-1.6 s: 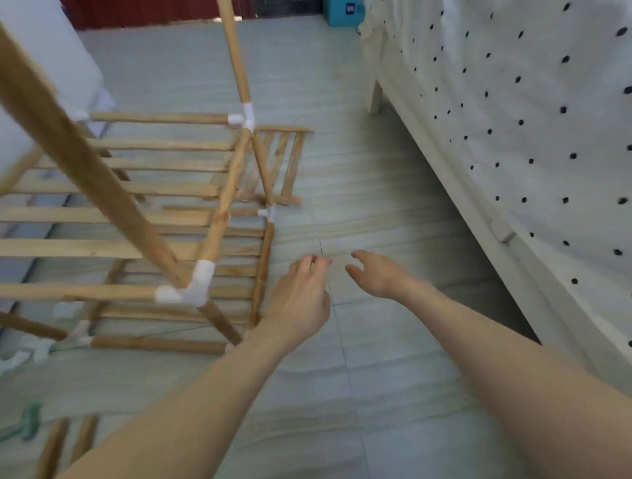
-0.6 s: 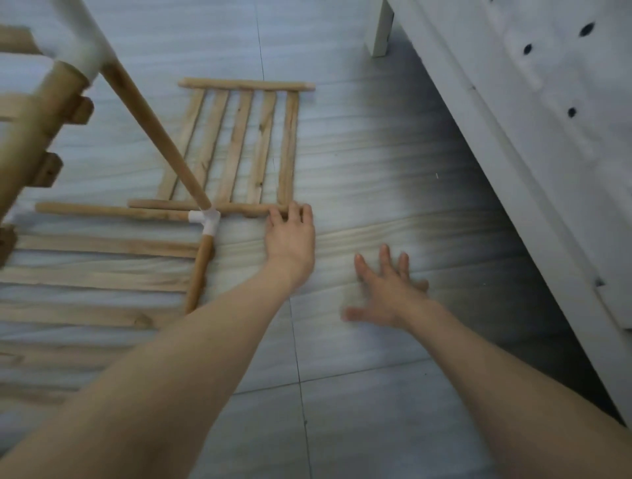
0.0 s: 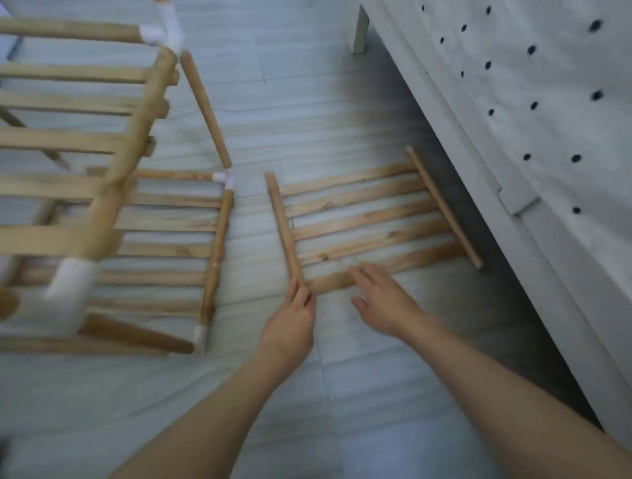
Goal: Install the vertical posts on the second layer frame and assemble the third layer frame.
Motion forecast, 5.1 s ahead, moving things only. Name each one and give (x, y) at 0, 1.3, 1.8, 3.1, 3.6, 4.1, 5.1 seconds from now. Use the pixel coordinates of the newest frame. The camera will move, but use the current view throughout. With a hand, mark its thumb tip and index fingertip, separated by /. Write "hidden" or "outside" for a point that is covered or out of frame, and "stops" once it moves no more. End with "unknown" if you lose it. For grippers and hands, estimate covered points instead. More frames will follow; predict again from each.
slatted wooden shelf panel: (365, 219) outside hidden hidden hidden hidden hidden
wooden rack frame with posts: (109, 198) (109, 198) (109, 198) (195, 230) (191, 223) (215, 244) (216, 264)
right hand: (351, 292)/(348, 260) outside/(306, 441) unknown

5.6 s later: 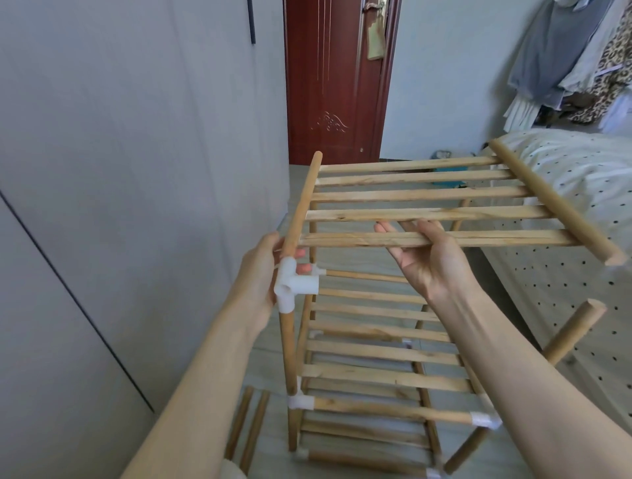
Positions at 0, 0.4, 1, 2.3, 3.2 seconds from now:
slatted wooden shelf panel: (420, 195) (420, 203) (430, 210) (423, 216) (418, 219)
wooden rack frame with posts: (380, 351) (382, 359) (393, 363) (387, 359) (384, 364)
left hand: (278, 234)/(299, 242) (266, 233)/(294, 223) (334, 239)/(333, 255) (280, 240)/(302, 236) (268, 253)/(285, 242)
right hand: (409, 219)/(406, 205) (408, 229)/(409, 218) (410, 237)/(411, 217) (408, 242)/(397, 232) (410, 247)/(397, 235)

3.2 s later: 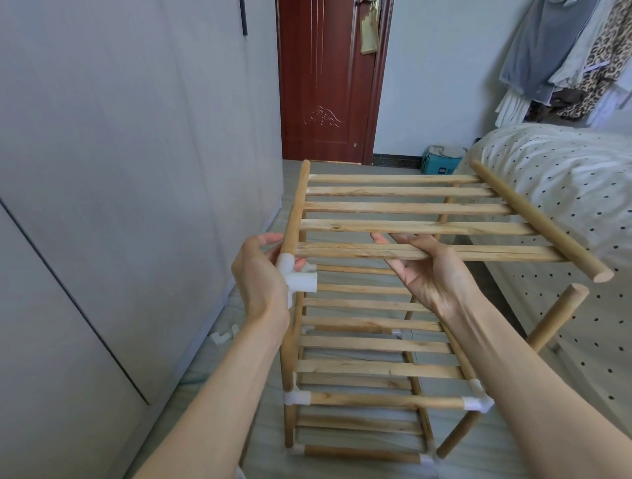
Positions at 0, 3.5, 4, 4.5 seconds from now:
slatted wooden shelf panel: (408, 208) (400, 225) (394, 229) (397, 246)
right hand: (401, 237)/(389, 225) (302, 271)/(301, 247) (303, 268)/(302, 239) (317, 251)/(311, 244)

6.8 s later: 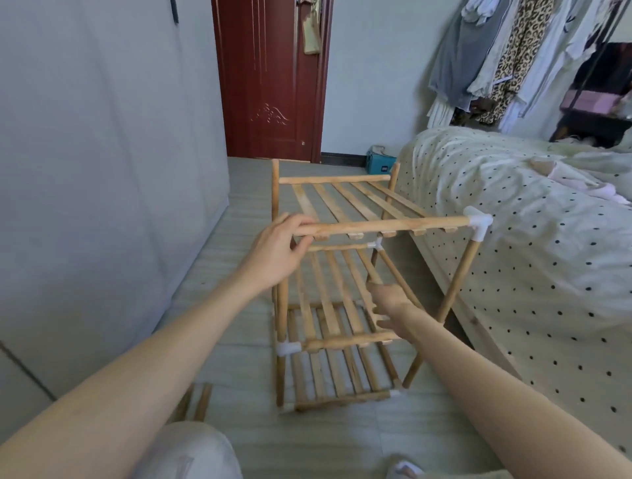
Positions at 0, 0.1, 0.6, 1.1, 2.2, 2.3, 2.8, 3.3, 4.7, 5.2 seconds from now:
white plastic corner connector: (161, 343) (161, 343) (161, 343) (166, 340) (188, 224) (222, 215) (287, 214) (292, 218) (284, 214) (293, 217)
left hand: (312, 233)/(317, 219) (293, 241)/(300, 222) (164, 368)/(170, 360) (158, 351)/(161, 335) (189, 221)/(189, 198) (224, 215)/(222, 199) (289, 226)/(302, 208) (304, 233)/(312, 214) (284, 214)/(285, 186) (294, 220)/(291, 192)
right hand: (368, 283)/(372, 288) (321, 315)/(319, 328) (214, 361)/(216, 370) (223, 390)/(225, 370) (226, 268)/(217, 281) (256, 258)/(244, 274) (321, 224)/(305, 247) (322, 227)/(307, 242) (336, 207)/(326, 218) (336, 212)/(323, 216)

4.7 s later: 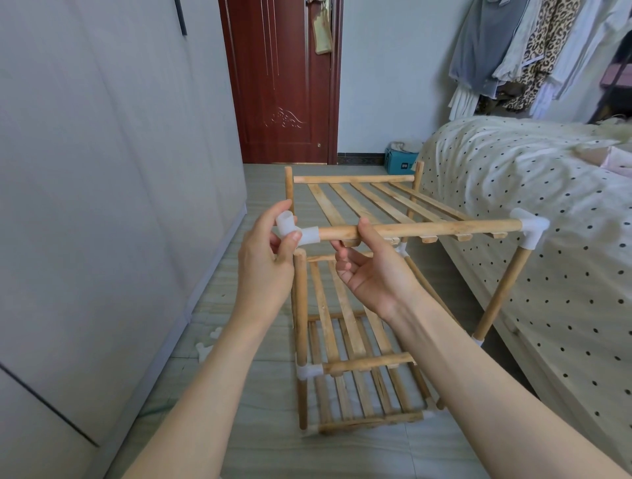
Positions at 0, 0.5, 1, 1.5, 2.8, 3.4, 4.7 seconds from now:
slatted wooden shelf panel: (383, 204) (380, 209) (379, 208) (379, 211) (374, 212) (381, 212) (361, 210)
wooden rack frame with posts: (363, 316) (363, 316) (363, 316) (363, 316) (367, 327) (366, 328) (324, 327)
white plastic corner connector: (296, 230) (307, 234) (313, 239) (311, 247) (341, 268) (346, 273) (429, 281)
left hand: (296, 231)/(296, 199) (307, 237)/(303, 206) (320, 260)/(301, 199) (322, 269)/(317, 221) (314, 198)/(334, 222) (318, 204)/(339, 233) (420, 240)/(426, 235)
right hand: (354, 219)/(344, 232) (355, 225)/(340, 230) (365, 226)/(351, 228) (361, 233)/(350, 238) (407, 231)/(406, 243) (405, 236)/(398, 237) (460, 244)/(439, 259)

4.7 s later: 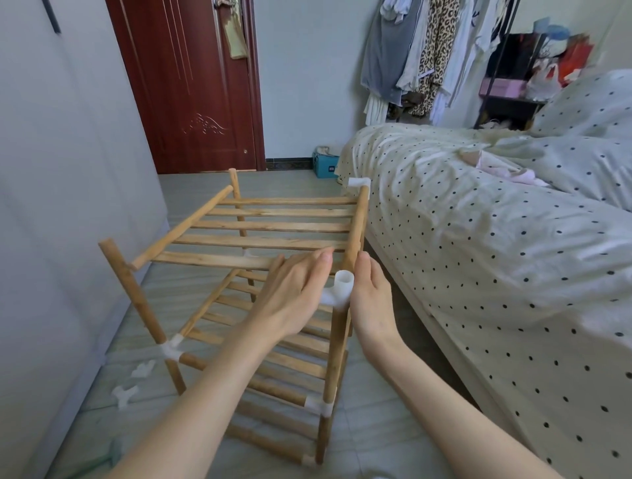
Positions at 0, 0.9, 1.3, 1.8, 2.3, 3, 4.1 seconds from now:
slatted wooden shelf panel: (269, 226) (272, 230) (260, 232) (262, 231) (260, 231) (268, 240) (268, 240)
white plastic corner connector: (338, 290) (344, 291) (332, 289) (330, 286) (316, 288) (247, 216) (308, 279)
left hand: (323, 253)/(335, 244) (357, 287)/(341, 286) (352, 280)/(332, 284) (349, 276)/(321, 285) (327, 282)/(299, 314) (243, 194)/(269, 244) (301, 251)/(306, 269)
right hand: (362, 252)/(345, 267) (350, 237)/(336, 254) (333, 276)/(314, 293) (318, 339)/(310, 341) (304, 339)/(298, 341) (298, 340)/(295, 339) (311, 326)/(296, 317)

